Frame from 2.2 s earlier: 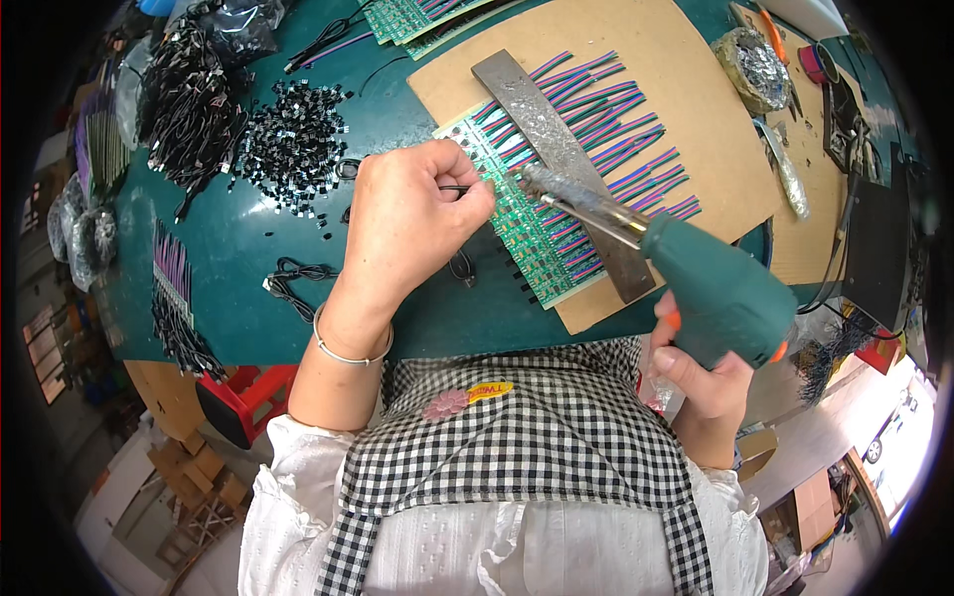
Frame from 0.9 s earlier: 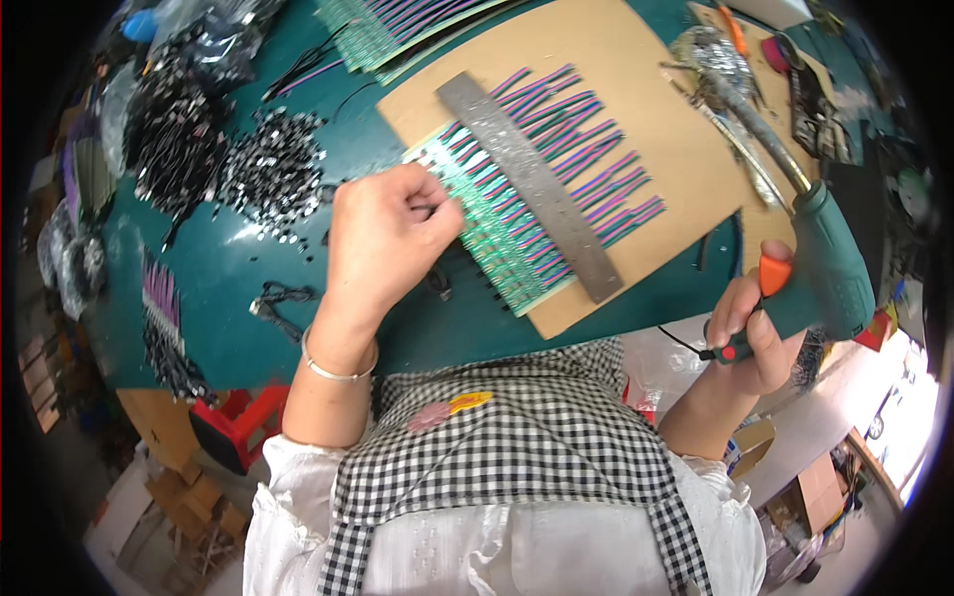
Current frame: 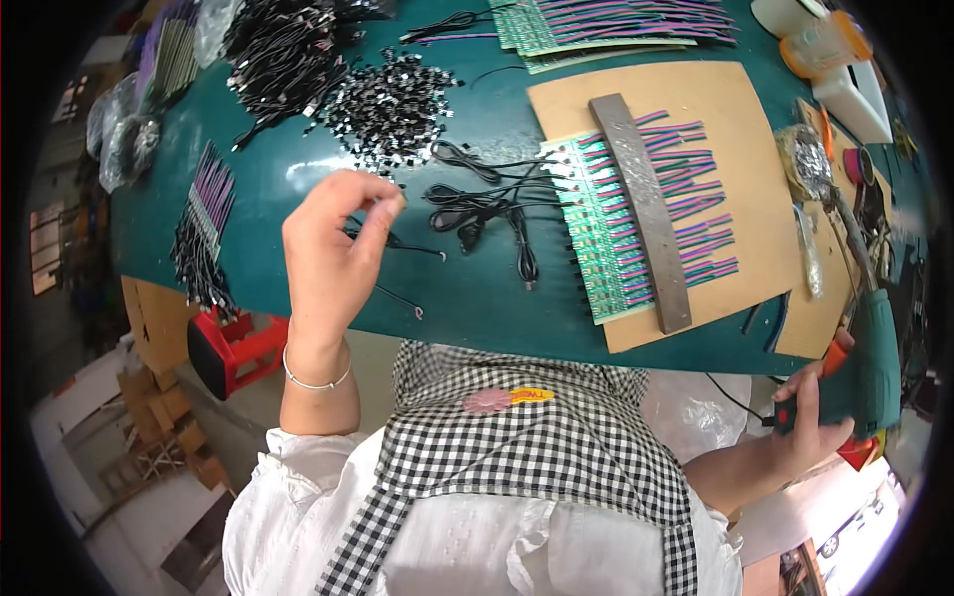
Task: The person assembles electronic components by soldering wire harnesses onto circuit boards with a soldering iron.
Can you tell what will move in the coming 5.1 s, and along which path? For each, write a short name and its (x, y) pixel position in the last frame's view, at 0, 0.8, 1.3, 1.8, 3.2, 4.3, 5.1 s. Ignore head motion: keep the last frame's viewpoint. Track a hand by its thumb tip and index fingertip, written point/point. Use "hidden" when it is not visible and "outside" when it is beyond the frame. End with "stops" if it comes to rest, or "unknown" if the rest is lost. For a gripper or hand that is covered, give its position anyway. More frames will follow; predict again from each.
black USB cable: (373, 235) (589, 306) (542, 292) (612, 314) (537, 195) (545, 195) (546, 195)
left hand: (399, 204)/(395, 191) (576, 308)/(577, 304) (582, 297)/(585, 294) (589, 313)/(598, 303) (560, 205)/(550, 202) stops
right hand: (811, 369)/(845, 335) (606, 328)/(650, 240) (676, 295)/(730, 240) (620, 314)/(662, 243) (686, 369)/(723, 301) (673, 387)/(696, 347) (673, 387)/(691, 343)

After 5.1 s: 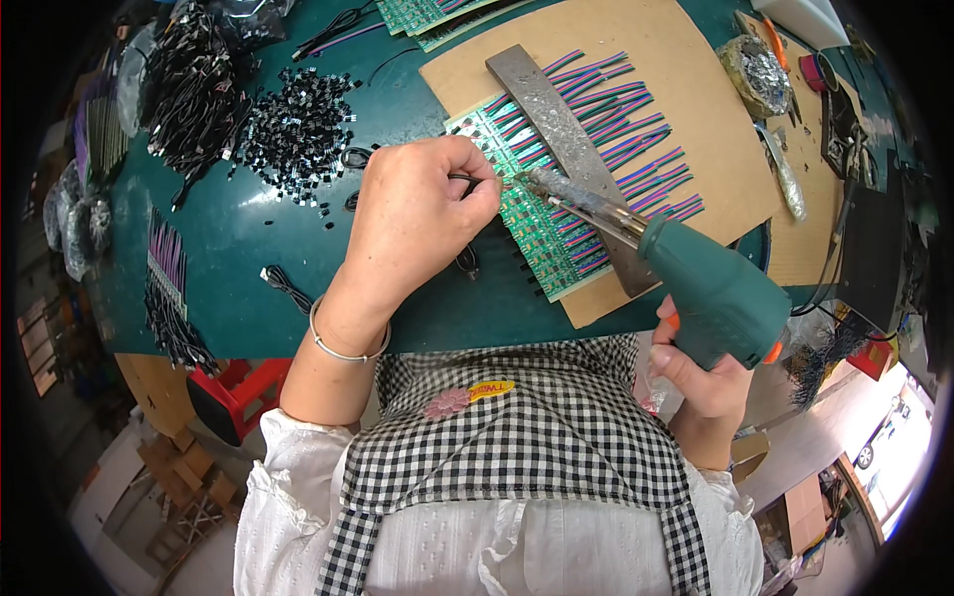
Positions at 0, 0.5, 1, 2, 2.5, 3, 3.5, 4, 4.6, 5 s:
black USB cable: (462, 177) (462, 179) (478, 184) (478, 182) (478, 182) (476, 183) (474, 184) (387, 237) stops
black USB cable: (294, 294) (294, 294) (294, 294) (294, 294) (294, 294) (294, 294) (294, 294) (314, 302) (333, 309) (556, 321)
right hand: (656, 354)/(667, 302) (667, 359)/(697, 268) (663, 364)/(688, 302) (672, 359)/(697, 281) (675, 356)/(694, 285) (684, 352)/(706, 266) (824, 301)/(823, 223) (796, 264)/(808, 215) (733, 304)/(752, 219) (559, 322)/(596, 218)

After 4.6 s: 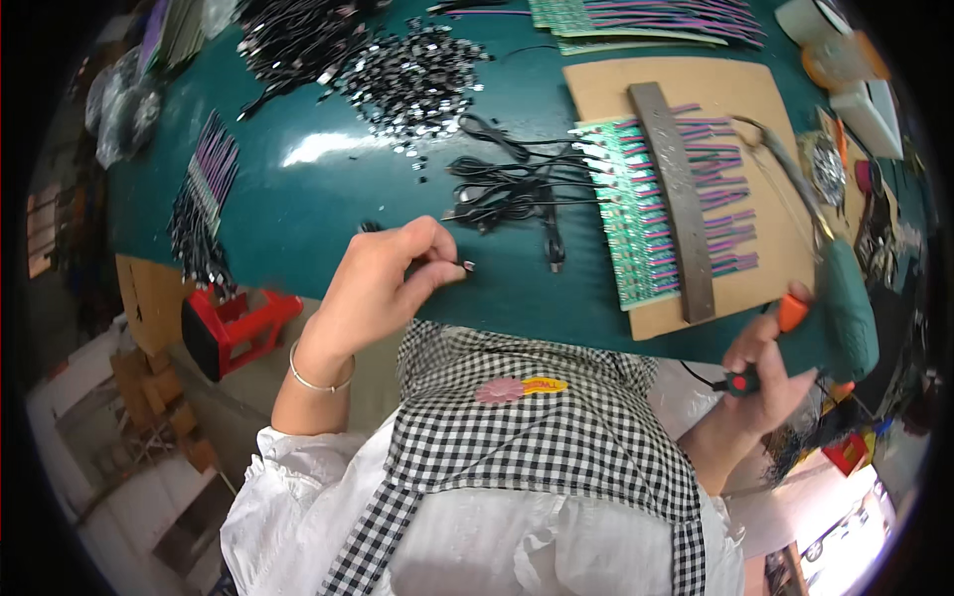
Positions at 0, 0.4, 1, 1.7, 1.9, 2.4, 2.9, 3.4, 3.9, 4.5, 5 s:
black USB cable: (425, 259) (663, 314) (695, 323) (673, 321) (664, 316) (625, 307) (599, 211) (605, 197) stops
left hand: (450, 277)/(444, 268) (612, 313)/(622, 305) (644, 317)/(644, 316) (636, 318)/(633, 313) (635, 313)/(633, 310) (618, 302)/(612, 303) (587, 209)/(574, 210) (598, 198)/(584, 197) (604, 191)/(595, 190) stops
right hand: (772, 341)/(793, 279) (630, 327)/(681, 244) (669, 313)/(725, 241) (650, 332)/(723, 261) (646, 323)/(714, 261) (653, 326)/(709, 265) (709, 370)/(750, 306) (685, 388)/(729, 325) (697, 414)/(735, 341) (706, 408)/(730, 338) (705, 404)/(731, 337)

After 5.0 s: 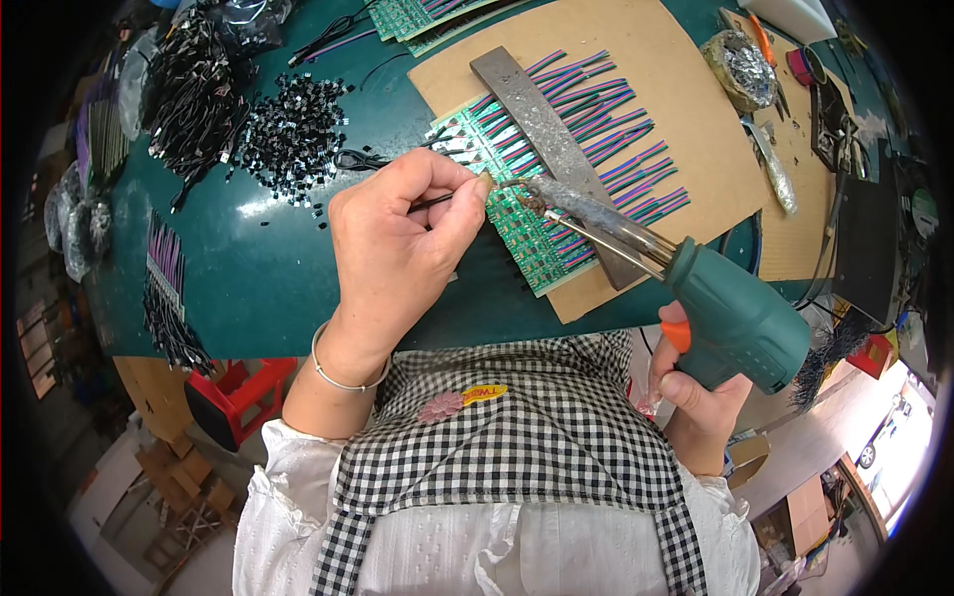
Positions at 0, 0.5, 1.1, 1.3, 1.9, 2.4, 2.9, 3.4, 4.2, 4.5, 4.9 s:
black USB cable: (431, 201) (449, 196) (499, 168) (501, 169) (492, 170) (463, 209) (509, 270) (564, 307) (462, 202) stops
left hand: (479, 182)/(466, 190) (494, 175)/(482, 186) (527, 156)/(512, 164) (529, 155)/(514, 163) (523, 152)/(511, 164) (504, 193)/(489, 204) (531, 275)/(535, 268) (549, 314)/(551, 309) (487, 196)/(476, 197) stops
right hand: (660, 380)/(678, 295) (677, 376)/(697, 294) (654, 356)/(682, 290) (645, 351)/(671, 293) (645, 345)/(669, 294) (789, 325)/(808, 246) (695, 278)/(742, 216) (579, 300)/(622, 208) (681, 367)/(706, 279) (638, 372)/(659, 304) (633, 363)/(653, 312)

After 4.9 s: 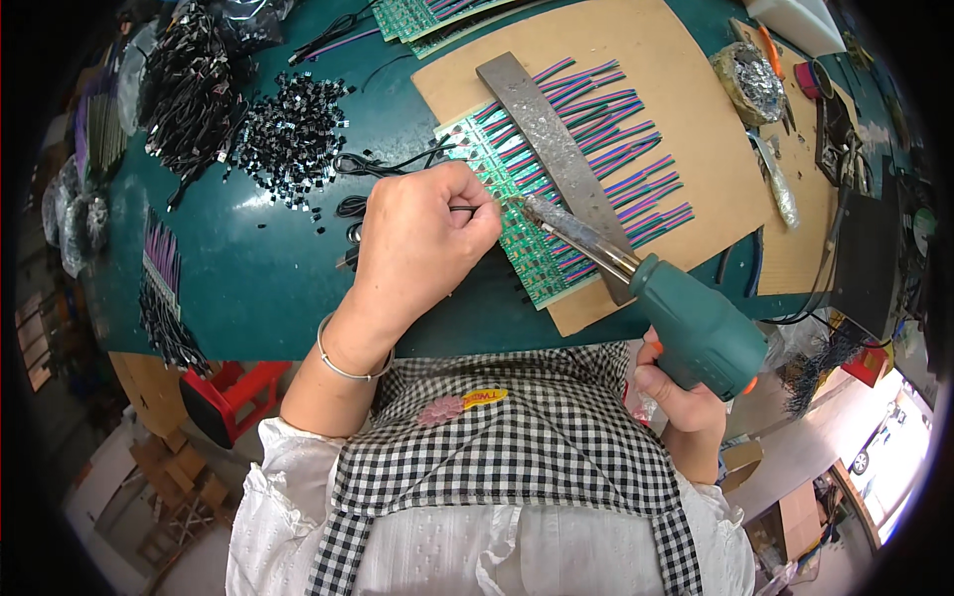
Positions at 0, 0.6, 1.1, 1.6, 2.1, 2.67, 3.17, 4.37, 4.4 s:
black USB cable: (464, 209) (463, 206) (461, 208) (465, 216) (464, 215) (465, 213) (466, 212) (445, 217) (442, 217)
right hand: (631, 376)/(653, 326) (655, 370)/(668, 321) (657, 383)/(681, 303) (648, 393)/(676, 323) (645, 375)/(654, 352) (659, 386)/(682, 311) (644, 385)/(664, 321) (833, 282)/(820, 216) (823, 267)/(814, 209)

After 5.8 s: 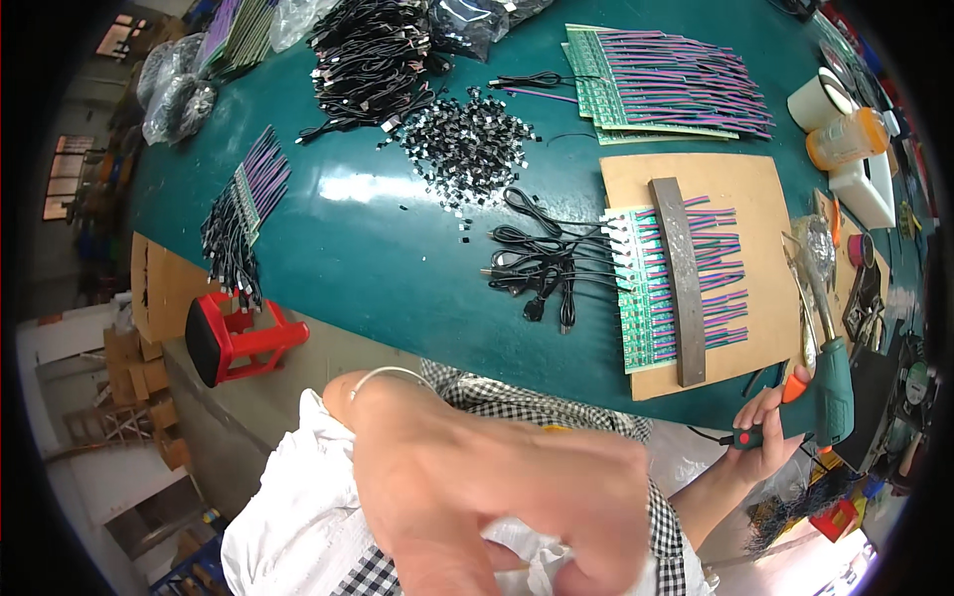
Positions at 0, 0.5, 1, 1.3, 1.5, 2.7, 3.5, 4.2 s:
small bunch of black USB cables: hidden hidden hidden (332, 79) (318, 90) (406, 264) (419, 251) (419, 251)
black USB cable: hidden hidden hidden hidden hidden hidden (583, 376) (636, 380)
left hand: (626, 593)/outside (381, 97)/(362, 50) (362, 102)/(355, 66) (335, 96)/(340, 69) (312, 95)/(316, 77) (425, 264)/(442, 258) (579, 382)/(569, 368) (627, 378)/(624, 377)
right hand: (777, 406)/(800, 360) (774, 406)/(799, 362) (773, 409)/(798, 369) (770, 408)/(796, 369) (770, 406)/(795, 367) (780, 439)/(817, 394) (687, 417)/(733, 358) (653, 392)/(706, 338)

